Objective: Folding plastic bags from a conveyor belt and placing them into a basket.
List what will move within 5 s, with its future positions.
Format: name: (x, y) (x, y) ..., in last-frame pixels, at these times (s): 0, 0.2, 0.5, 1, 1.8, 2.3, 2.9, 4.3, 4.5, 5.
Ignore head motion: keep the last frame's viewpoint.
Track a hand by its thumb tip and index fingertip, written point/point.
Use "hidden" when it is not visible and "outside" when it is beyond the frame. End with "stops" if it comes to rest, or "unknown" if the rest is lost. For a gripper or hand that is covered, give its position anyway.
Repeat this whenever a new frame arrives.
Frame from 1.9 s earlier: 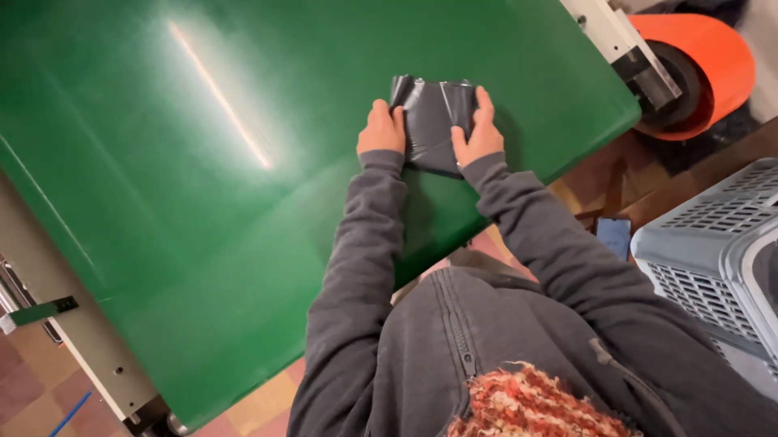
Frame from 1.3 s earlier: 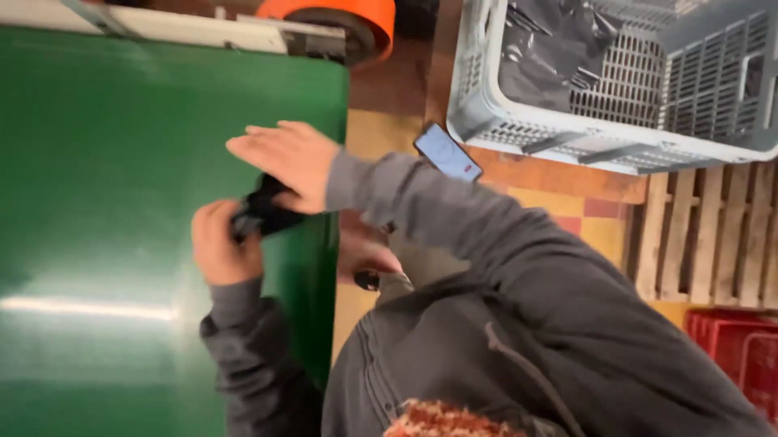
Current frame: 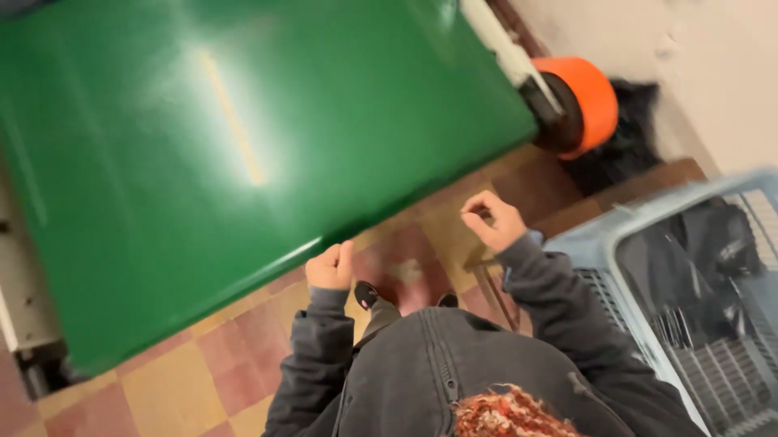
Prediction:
black plastic bag: hidden outside outside (416, 55) (399, 92) (392, 94) (389, 92) (418, 116) (414, 79) (414, 79)
black plastic bag: hidden (167, 76) (167, 76) (167, 76) (167, 76) (167, 76) (167, 76) (167, 76) (167, 76) (130, 69)
left hand: (347, 241)/(340, 263) (344, 253)/(342, 268) (370, 250)/(358, 266) (439, 200)/(425, 152) (359, 146)/(357, 144) (321, 79)/(307, 77) (287, 109)/(322, 99) (369, 113)/(347, 106) (290, 151)/(243, 131) (239, 153)/(234, 148)
right hand: (469, 215)/(471, 209) (445, 178)/(448, 171) (488, 129)/(500, 118) (492, 107)/(530, 89) (545, 68)/(499, 100) (409, 28)/outside (444, 67)/(435, 58) (453, 130)/(453, 124) (366, 135)/(360, 119) (243, 124)/(236, 104)

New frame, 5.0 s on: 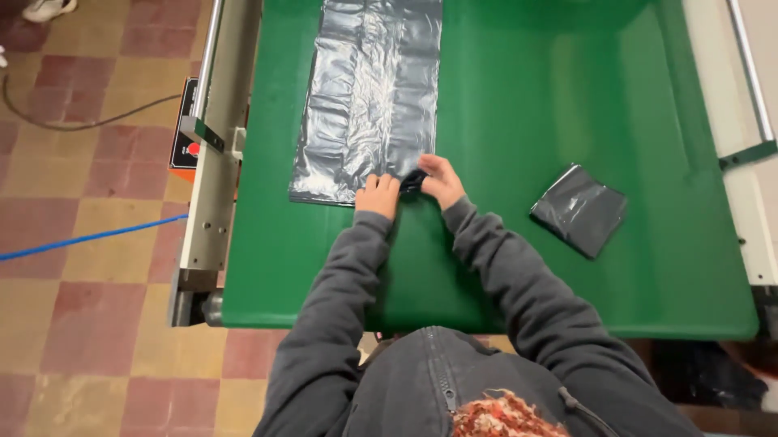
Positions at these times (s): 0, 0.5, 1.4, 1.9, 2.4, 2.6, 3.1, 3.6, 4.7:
black plastic bag: (579, 211) (579, 211) (579, 211) (579, 211) (579, 211) (579, 211) (579, 211) (579, 211) (638, 243)
black plastic bag: (371, 97) (409, 202) (437, 171) (428, 173) (435, 183) (444, 192) (473, 209) (581, 223) (628, 236)
left hand: (396, 192)/(394, 186) (349, 304)/(354, 293) (381, 105)/(372, 105) (354, 127)/(393, 138) (389, 211)/(389, 189) (400, 232)/(399, 229) (455, 180)/(438, 194) (560, 212)/(548, 201) (642, 241)/(670, 227)
right hand: (427, 178)/(424, 154) (464, 304)/(461, 293) (467, 122)/(479, 99) (478, 147)/(476, 139) (474, 207)/(471, 199) (448, 245)/(435, 213) (493, 229)/(490, 238) (581, 239)/(603, 231) (670, 245)/(706, 201)

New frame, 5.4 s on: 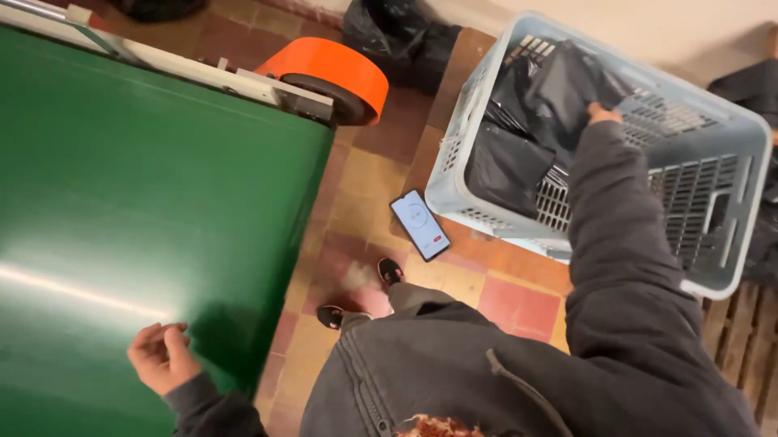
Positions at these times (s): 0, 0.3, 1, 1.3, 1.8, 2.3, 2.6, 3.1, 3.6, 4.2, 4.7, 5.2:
black plastic bag: (571, 91) (527, 94) (536, 91) (540, 92) (553, 104) hidden hidden hidden hidden hidden hidden hidden
black plastic bag: (571, 91) (527, 94) (535, 91) (539, 92) (552, 104) hidden hidden hidden hidden hidden hidden hidden
black plastic bag: hidden hidden (112, 229) (112, 229) (112, 229) (112, 229) (112, 229) (109, 206) (116, 242) (158, 223) (115, 223) (138, 253)
left hand: (170, 327)/(156, 327) (176, 332)/(165, 333) (221, 330)/(201, 338) (225, 324)/(205, 330) (224, 325)/(206, 329) (236, 328)/(196, 332) (233, 318)/(186, 317) (244, 305)/(206, 296) (206, 356)/(193, 354) (40, 273)/(34, 276) (37, 269)/(80, 235) (110, 337)/(64, 338)
right hand: (591, 96)/(602, 98) (545, 105)/(547, 103) (561, 83)/(579, 90) (564, 81)/(598, 71) (570, 98)/(581, 80) (526, 100)/(533, 62) (561, 50)/(549, 33) (255, 173)/(270, 139) (247, 187)/(218, 152) (65, 146)/(59, 103) (40, 169)/(17, 164) (185, 210)/(165, 216)

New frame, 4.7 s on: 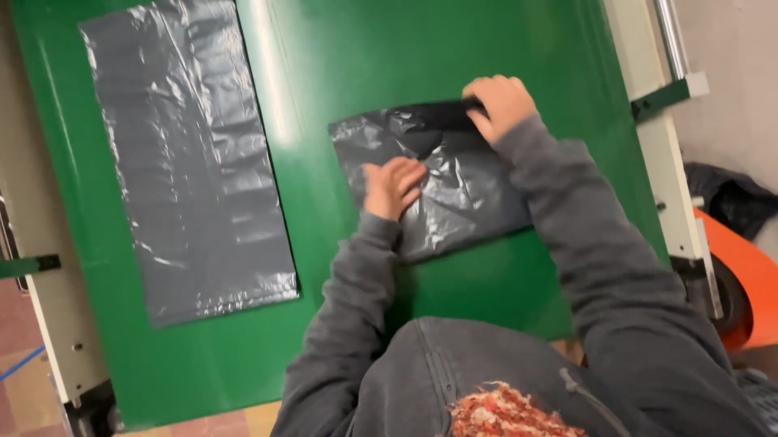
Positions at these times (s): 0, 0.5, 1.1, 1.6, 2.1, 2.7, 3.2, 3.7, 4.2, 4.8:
black plastic bag: (438, 180) (447, 233) (483, 235) (479, 238) (516, 242) stops
black plastic bag: (188, 164) (188, 164) (188, 164) (188, 164) (238, 186) (320, 248) (335, 233) (314, 239) (310, 248) (372, 255)
left hand: (379, 165)/(409, 160) (396, 291)/(363, 251) (445, 236)/(452, 250) (369, 304)/(340, 280) (277, 298)/(274, 292) (205, 303)/(205, 296) (225, 195)/(214, 196) (181, 244)/(250, 232) (249, 354)/(224, 335) (311, 266)/(328, 290)
right hand: (471, 113)/(468, 97) (526, 259)/(516, 251) (507, 270)/(500, 262) (463, 296)/(464, 284) (295, 325)/(276, 296) (368, 280)/(367, 268) (339, 196)/(344, 165) (305, 235)/(292, 234) (355, 281)/(346, 277) (378, 324)/(372, 314)

